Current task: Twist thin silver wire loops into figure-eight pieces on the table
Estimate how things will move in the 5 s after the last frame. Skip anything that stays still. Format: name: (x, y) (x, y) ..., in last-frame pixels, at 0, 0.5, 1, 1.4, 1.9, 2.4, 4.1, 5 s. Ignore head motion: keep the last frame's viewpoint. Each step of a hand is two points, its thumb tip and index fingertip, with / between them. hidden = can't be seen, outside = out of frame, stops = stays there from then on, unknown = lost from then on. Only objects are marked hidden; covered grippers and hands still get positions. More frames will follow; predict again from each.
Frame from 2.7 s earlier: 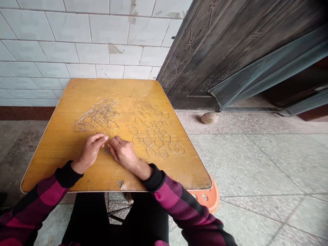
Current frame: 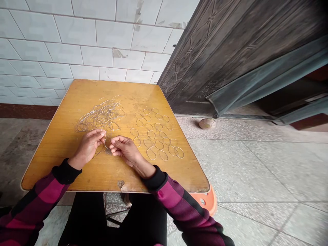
thin silver wire piece: (108, 141) (123, 135) (151, 153) (166, 147) (145, 155) (146, 159) hidden hidden
thin silver wire piece: hidden (100, 147) (100, 147) (100, 147) (100, 147) (100, 147) (94, 145) (98, 159)
left hand: (105, 133)/(105, 134) (104, 133)/(104, 132) (106, 138)/(107, 138) (106, 140)/(107, 140) (105, 140)/(106, 140) (99, 135)/(99, 136) (92, 142)/(93, 146) (88, 144)/(98, 146)
right hand: (111, 140)/(111, 143) (125, 136)/(125, 139) (153, 158)/(153, 162) (168, 149)/(168, 155) (146, 160)/(145, 164) (152, 168)/(149, 165) (100, 151)/(103, 155) (120, 162)/(113, 165)

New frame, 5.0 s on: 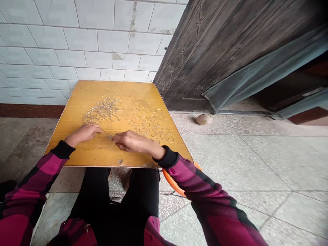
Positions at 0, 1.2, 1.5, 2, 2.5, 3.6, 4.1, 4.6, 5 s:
thin silver wire piece: (102, 143) (127, 127) (122, 115) (124, 121) (127, 125) (127, 128) (127, 128) (128, 127) (127, 134)
left hand: (94, 133)/(103, 135) (127, 126)/(128, 127) (123, 124)/(123, 127) (126, 126)/(125, 126) (125, 125)/(123, 125) (125, 125)/(124, 128) (126, 127)/(125, 132) (126, 127)/(126, 130) (124, 126)/(121, 126)
right hand: (120, 143)/(115, 145) (126, 130)/(126, 130) (133, 122)/(129, 126) (133, 123)/(131, 119) (131, 125)/(127, 122) (130, 126)/(128, 126) (129, 127)/(127, 126) (129, 127)/(126, 124) (126, 132)/(122, 127)

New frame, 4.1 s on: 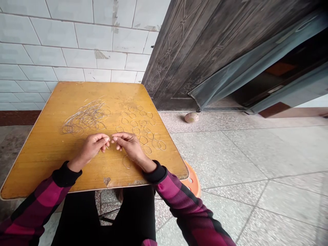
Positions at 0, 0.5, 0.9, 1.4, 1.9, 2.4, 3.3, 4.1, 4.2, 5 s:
thin silver wire piece: (111, 139) (112, 138) (112, 147) (107, 149) (109, 148) (114, 145) (113, 147) (115, 151) (114, 150) (110, 143)
left hand: (110, 138)/(109, 144) (110, 138)/(111, 142) (107, 137)/(105, 137) (104, 134)/(100, 136) (108, 138)/(107, 144) (113, 146)/(113, 151) (114, 149)/(113, 155) (117, 153)/(115, 157) (116, 152)/(114, 156) (109, 141)/(109, 145)
right hand: (113, 138)/(112, 137) (114, 137)/(110, 135) (110, 144)/(105, 139) (109, 156)/(102, 152) (122, 147)/(115, 153) (114, 145)/(118, 153) (115, 149)/(114, 155) (115, 153)/(116, 158) (115, 152)/(115, 158) (115, 144)/(111, 142)

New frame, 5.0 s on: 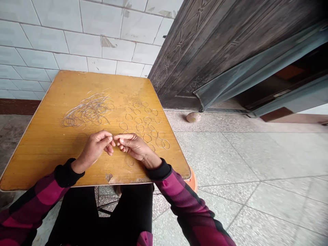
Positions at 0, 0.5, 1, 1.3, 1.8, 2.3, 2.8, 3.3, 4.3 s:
thin silver wire piece: (114, 139) (117, 139) (124, 137) (122, 140) (122, 143) (122, 144) (123, 143) (118, 141) (119, 141)
right hand: (120, 141)/(115, 138) (121, 136)/(119, 136) (126, 134)/(124, 134) (123, 136)/(120, 134) (121, 139)/(115, 140) (123, 140)/(114, 143) (124, 138)/(116, 138) (123, 135)/(119, 129) (119, 139)/(120, 142)

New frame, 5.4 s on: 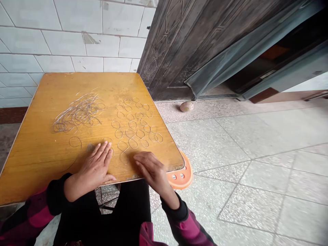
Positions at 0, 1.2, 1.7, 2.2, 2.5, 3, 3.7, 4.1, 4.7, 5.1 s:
thin silver wire piece: (75, 142) (75, 142) (75, 145) (81, 150) (100, 150) (100, 125) (103, 130) (104, 132) (102, 132) (104, 137)
left hand: (115, 178)/(113, 151) (75, 158)/(75, 157) (69, 157)/(72, 163) (67, 162)/(64, 166) (90, 154)/(89, 155) (99, 131)/(98, 130) (101, 133)/(101, 132) (103, 133)/(104, 135) (101, 132)/(101, 134) (102, 135)/(101, 139)
right hand: (139, 162)/(132, 158) (139, 185)/(132, 181) (123, 200)/(114, 198) (112, 156)/(107, 142) (104, 146)/(101, 131) (111, 122)/(107, 124) (109, 132)/(102, 131) (107, 133)/(105, 135) (104, 139)/(100, 134) (103, 148)/(103, 140)

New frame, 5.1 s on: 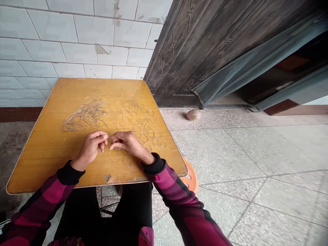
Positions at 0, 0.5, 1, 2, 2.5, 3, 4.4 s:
thin silver wire piece: (109, 139) (109, 138) (109, 136) (113, 144) (107, 143) (108, 150) (111, 146)
right hand: (108, 149)/(109, 141) (109, 145)/(109, 141) (110, 137)/(110, 140) (109, 140)/(104, 138) (109, 145)/(101, 139) (109, 148)/(101, 146) (121, 134)/(120, 142)

